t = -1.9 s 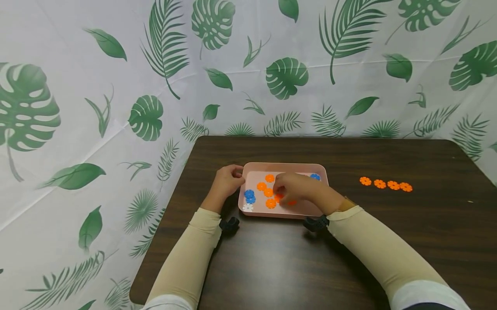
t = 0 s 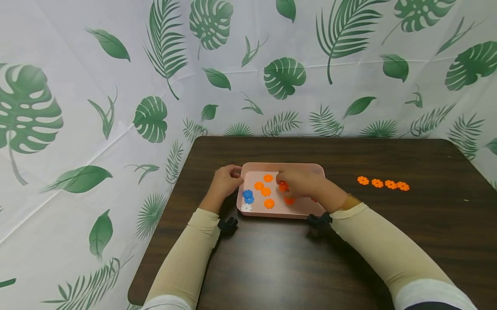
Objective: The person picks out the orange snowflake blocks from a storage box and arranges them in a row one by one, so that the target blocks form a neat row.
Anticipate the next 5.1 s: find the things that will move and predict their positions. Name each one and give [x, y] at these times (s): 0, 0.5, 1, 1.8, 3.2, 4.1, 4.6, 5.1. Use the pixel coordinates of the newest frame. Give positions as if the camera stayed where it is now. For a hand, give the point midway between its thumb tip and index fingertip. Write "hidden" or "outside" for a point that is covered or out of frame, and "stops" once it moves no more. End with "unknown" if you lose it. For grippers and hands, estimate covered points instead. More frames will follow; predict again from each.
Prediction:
orange snowflake block: [283, 186] [308, 173] [346, 166] [410, 178] [414, 186] stops
right hand: [285, 192] [307, 178] [347, 169] [412, 179] [417, 184] [319, 155] [268, 174] [261, 184]

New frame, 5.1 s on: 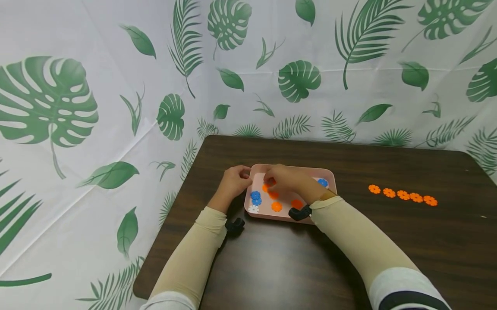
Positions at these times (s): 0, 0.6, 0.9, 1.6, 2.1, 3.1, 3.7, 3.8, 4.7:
orange snowflake block: [266, 188] [266, 188] [267, 187] [283, 172] [350, 172] [378, 196] stops
right hand: [270, 186] [269, 190] [269, 191] [285, 176] [350, 175] [380, 199] [350, 178] [338, 174] [279, 181]

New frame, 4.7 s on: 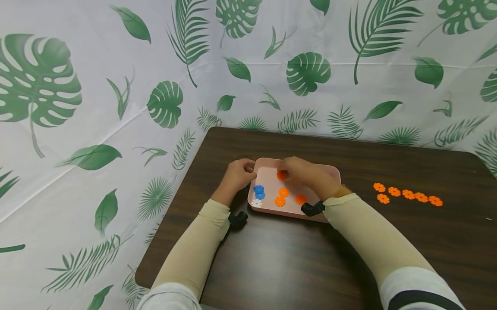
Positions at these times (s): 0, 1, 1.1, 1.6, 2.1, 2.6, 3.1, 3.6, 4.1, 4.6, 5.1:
orange snowflake block: [282, 175] [280, 178] [280, 177] [291, 174] [349, 167] [394, 188] [401, 199] stops
right hand: [284, 177] [282, 180] [281, 180] [293, 177] [350, 171] [395, 190] [405, 201] [404, 204] [404, 192] [355, 174] [300, 176]

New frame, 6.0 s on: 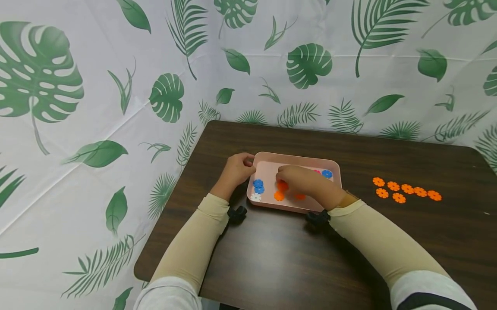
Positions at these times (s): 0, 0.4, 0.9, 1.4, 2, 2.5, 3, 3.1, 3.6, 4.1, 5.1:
orange snowflake block: [283, 186] [281, 186] [307, 171] [373, 168] [417, 192] [417, 200] stops
right hand: [284, 190] [284, 190] [309, 175] [373, 171] [418, 195] [418, 201] [409, 191] [400, 185] [332, 171] [283, 190] [282, 196]

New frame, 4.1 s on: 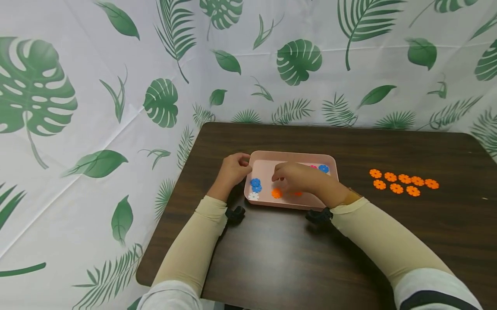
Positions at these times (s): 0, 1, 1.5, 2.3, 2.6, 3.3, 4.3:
orange snowflake block: [276, 193] [276, 190] [306, 171] [427, 185] [431, 194] stops
right hand: [279, 188] [278, 194] [308, 174] [431, 186] [438, 195] [432, 186] [296, 186]

